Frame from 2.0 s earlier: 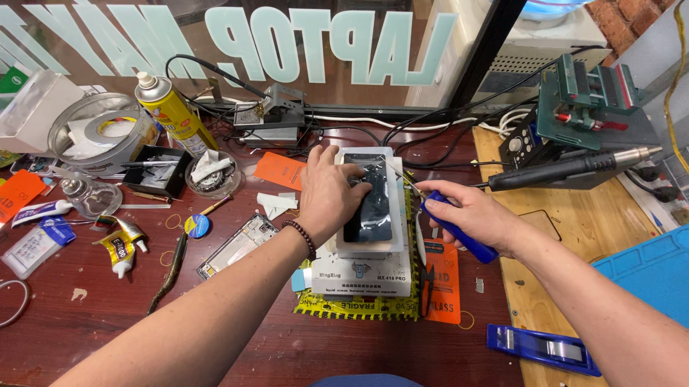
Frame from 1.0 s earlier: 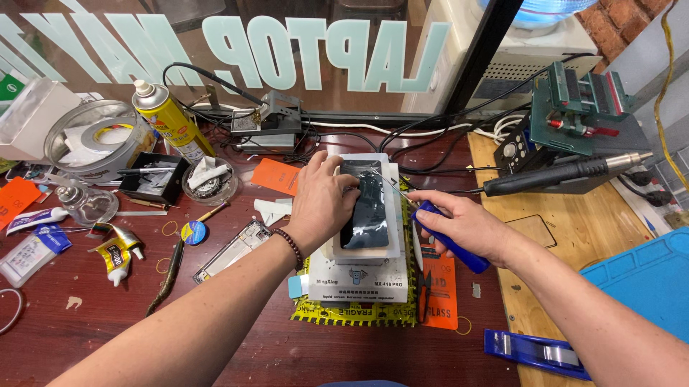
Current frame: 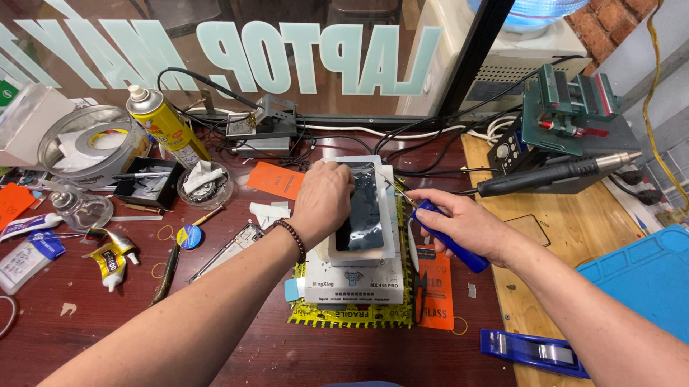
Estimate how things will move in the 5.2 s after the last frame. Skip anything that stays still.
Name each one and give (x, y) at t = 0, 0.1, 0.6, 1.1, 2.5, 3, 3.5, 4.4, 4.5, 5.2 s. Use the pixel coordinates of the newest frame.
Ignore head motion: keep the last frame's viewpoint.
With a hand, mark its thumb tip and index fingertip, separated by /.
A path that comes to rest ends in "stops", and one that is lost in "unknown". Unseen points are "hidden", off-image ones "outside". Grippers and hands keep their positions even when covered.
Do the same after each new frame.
left hand: (349, 185)/(347, 186) (348, 181)/(346, 182) (351, 173)/(359, 155) (362, 174)/(369, 155) (364, 169)/(371, 146) (359, 166)/(362, 143) (372, 180)/(381, 158) (303, 183)/(302, 190) (309, 188)/(309, 194) (327, 194)/(327, 188)

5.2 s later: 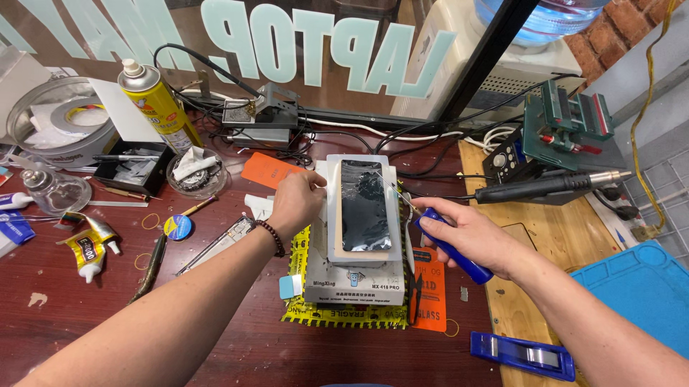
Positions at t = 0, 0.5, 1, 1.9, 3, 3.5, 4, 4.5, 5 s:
blue-handled glue remover tool with metal rod: (444, 238) (438, 226) (428, 227) (424, 219) (426, 216) stops
left hand: (322, 191)/(321, 184) (341, 191)/(336, 179) (370, 209)/(361, 182) (385, 219)/(366, 187) stops
right hand: (420, 221)/(412, 203) (419, 214)/(411, 196) (407, 214)/(399, 197) (398, 213)/(392, 196) (400, 211)/(393, 198) (400, 214)/(394, 200) (402, 212)/(394, 198) stops

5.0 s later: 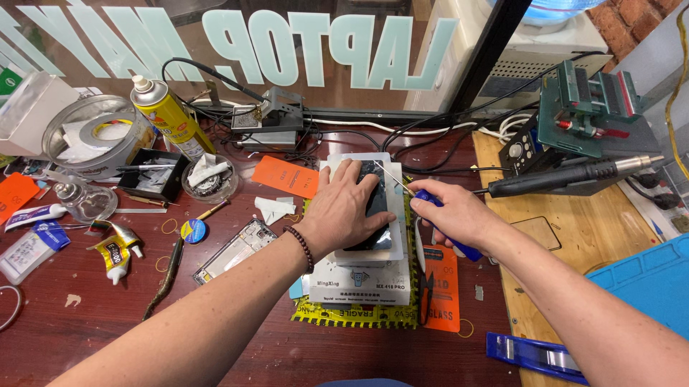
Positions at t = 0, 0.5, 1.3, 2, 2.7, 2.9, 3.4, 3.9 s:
blue-handled glue remover tool with metal rod: (438, 210) (432, 208) (437, 213) (444, 216) (449, 216) stops
right hand: (409, 204)/(405, 192) (406, 204)/(400, 190) (409, 208)/(403, 195) (415, 212)/(409, 197) (418, 211)/(413, 196) stops

